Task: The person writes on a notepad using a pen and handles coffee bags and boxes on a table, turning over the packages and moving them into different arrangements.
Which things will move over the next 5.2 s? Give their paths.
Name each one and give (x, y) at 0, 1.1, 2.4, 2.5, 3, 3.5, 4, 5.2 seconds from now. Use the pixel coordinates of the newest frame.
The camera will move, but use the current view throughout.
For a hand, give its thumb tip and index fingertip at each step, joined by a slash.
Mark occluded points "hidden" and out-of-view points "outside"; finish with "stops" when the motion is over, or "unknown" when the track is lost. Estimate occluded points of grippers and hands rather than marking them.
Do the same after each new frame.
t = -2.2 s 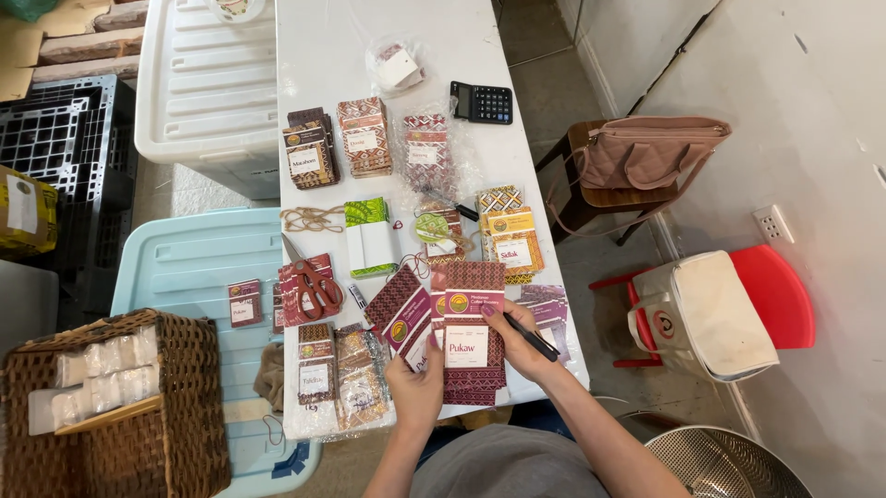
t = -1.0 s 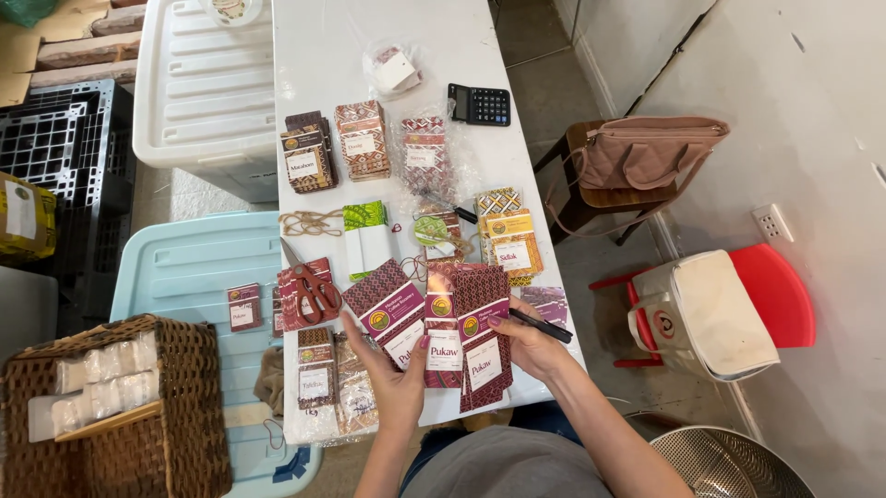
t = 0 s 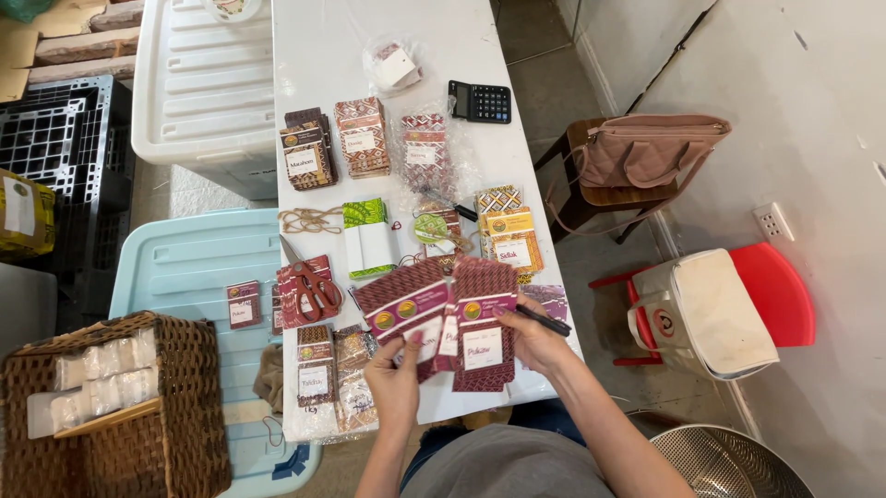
black pen: (543, 320) (535, 320) (609, 292) (630, 288) (578, 323) (565, 367) (578, 383) (533, 240)
stack of maroon Pukaw packages: (483, 324) (497, 320) (550, 274) (565, 284) (534, 343) (515, 382) (509, 393) (515, 240)
small bunch of maroon Pukaw packages: (407, 313) (441, 315) hidden hidden hidden hidden hidden hidden
left hand: (418, 337)/(424, 338) (437, 334)/(390, 298) (532, 304)/(529, 287) (537, 319)/(535, 301) (528, 371)/(530, 349) (504, 417)/(508, 381) (499, 424)/(505, 397) (421, 385)/(405, 379)
right hand: (493, 315)/(489, 302) (503, 305)/(499, 303) (554, 267)/(564, 237) (571, 257)/(586, 226) (546, 321)/(551, 276) (534, 356)/(498, 346) (562, 366)/(540, 367) (533, 250)/(533, 242)

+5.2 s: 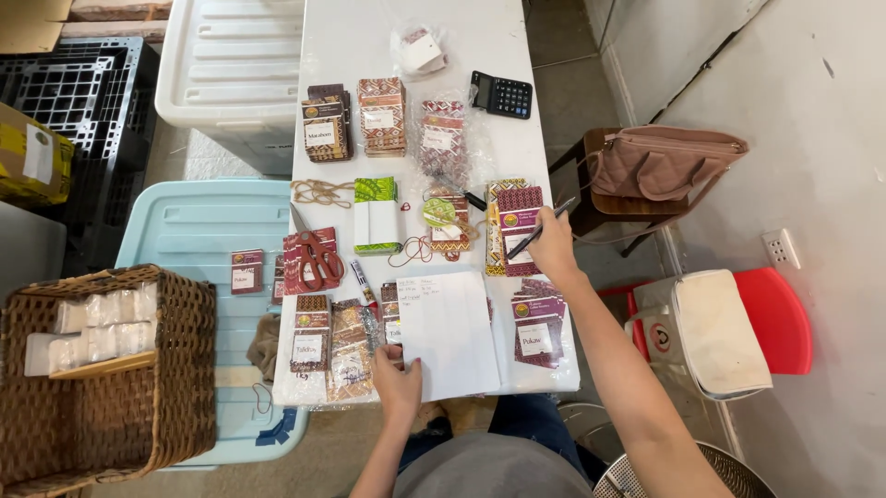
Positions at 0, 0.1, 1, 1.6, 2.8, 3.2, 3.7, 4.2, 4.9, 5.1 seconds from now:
black pen: (540, 228) (540, 228) (596, 266) (621, 244) (574, 225) (559, 224) (552, 222) stops
white handwritten note sheet: (448, 335) (447, 337) (516, 284) (524, 276) (520, 281) stops
stack of maroon Pukaw packages: (522, 228) (521, 228) (531, 180) stops
left hand: (415, 359)/(400, 352) (414, 361)/(402, 349) (494, 307)/(497, 275) (510, 269)/(508, 251) (512, 265)/(514, 245) (511, 265)/(513, 245) (513, 260)/(512, 233) stops
right hand: (539, 239)/(540, 230) (542, 235)/(539, 229) (561, 248)/(581, 254) (619, 197)/(585, 223) (555, 194)/(544, 219) (525, 201)/(532, 226) (518, 203)/(529, 227) stops

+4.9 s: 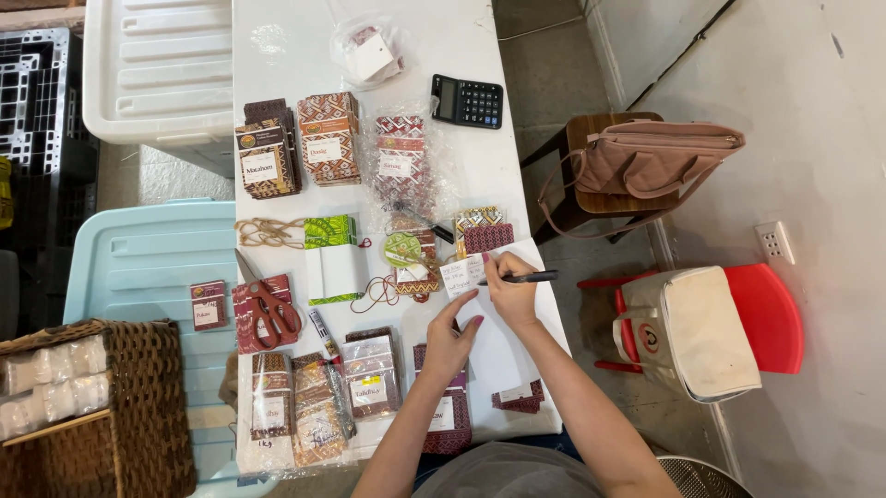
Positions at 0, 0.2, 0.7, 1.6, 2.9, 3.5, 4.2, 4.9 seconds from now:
black pen: (522, 278) (522, 278) (521, 279) (523, 279) (556, 298) (580, 286) (582, 299) (541, 364)
white handwritten note sheet: (496, 324) (496, 324) (495, 324) (496, 323) (503, 397) (507, 356) (491, 309) (462, 350)
left hand: (481, 321)/(479, 290) (481, 321)/(479, 290) (481, 320)/(479, 290) (481, 320)/(479, 289) (495, 407)/(514, 407) (480, 361)/(491, 348) (457, 330)/(465, 310) (420, 356)/(426, 339)
right hand: (487, 256)/(502, 286) (485, 257)/(501, 285) (484, 258)/(499, 283) (488, 256)/(501, 283) (527, 279)/(536, 277) (547, 265)/(544, 288) (531, 295)/(554, 274) (507, 349)/(526, 334)

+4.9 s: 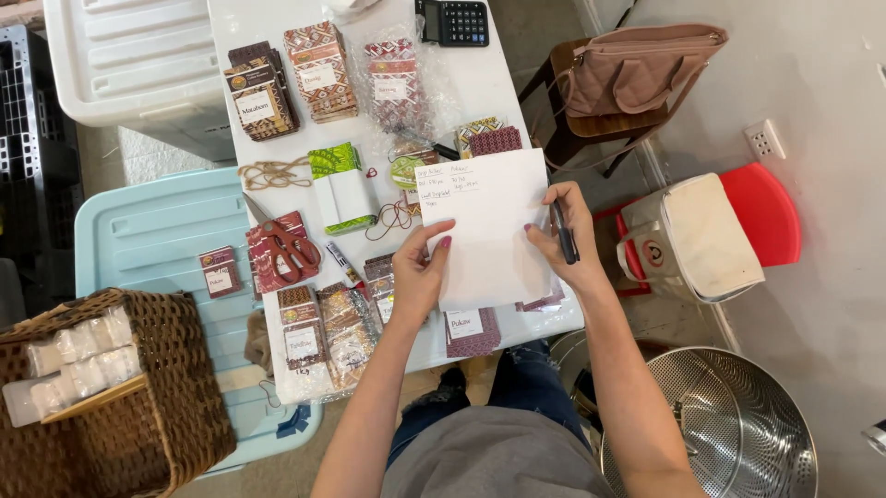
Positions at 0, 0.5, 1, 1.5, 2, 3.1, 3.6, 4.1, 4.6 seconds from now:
black pen: (563, 232) (549, 244) (549, 247) (567, 238) (582, 194) (575, 178) (577, 178) (581, 176) (597, 190)
white handwritten note sheet: (486, 230) (472, 241) (473, 244) (488, 242) (515, 212) (521, 203) (520, 204) (520, 203) (530, 217)
left hand: (447, 241)/(451, 221) (437, 253)/(440, 234) (436, 254)/(440, 235) (453, 252)/(458, 234) (478, 221)/(481, 206) (487, 210)/(486, 200) (487, 211)/(486, 200) (487, 209)/(488, 199) (496, 231)/(498, 214)
right hand: (529, 226)/(546, 205) (520, 242)/(531, 219) (520, 244)/(532, 221) (538, 230)/(552, 214) (557, 186)/(566, 172) (556, 179)/(562, 164) (561, 176)/(565, 163) (563, 174)/(568, 163) (575, 187)/(580, 175)

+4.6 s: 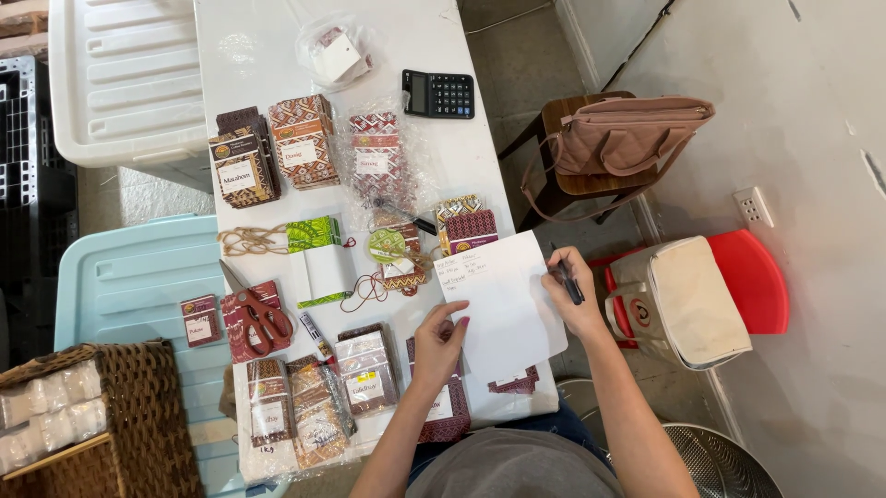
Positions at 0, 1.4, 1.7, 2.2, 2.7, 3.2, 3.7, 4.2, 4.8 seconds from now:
black pen: (569, 282) (521, 259) (508, 259) stops
white handwritten note sheet: (500, 307) (487, 306) stops
left hand: (464, 320)/(468, 304) (468, 311)/(466, 285) (468, 304)/(466, 283) stops
right hand: (547, 277)/(552, 266) (530, 236)/(503, 224) (516, 237)/(490, 230) (463, 238)/(484, 263) (466, 234)/(485, 262) (471, 231)/(486, 260) (470, 234)/(486, 263) (473, 237)/(488, 261) (477, 235)/(490, 261)

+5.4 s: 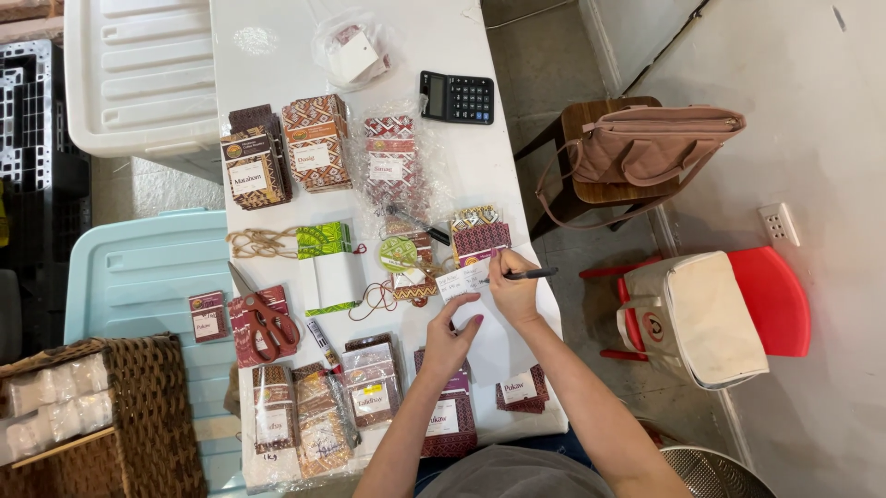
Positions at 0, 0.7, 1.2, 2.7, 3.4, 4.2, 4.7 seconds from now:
right hand: (494, 251)/(506, 281) (484, 259)/(494, 289) (476, 265)/(497, 292) (483, 264)/(500, 292) stops

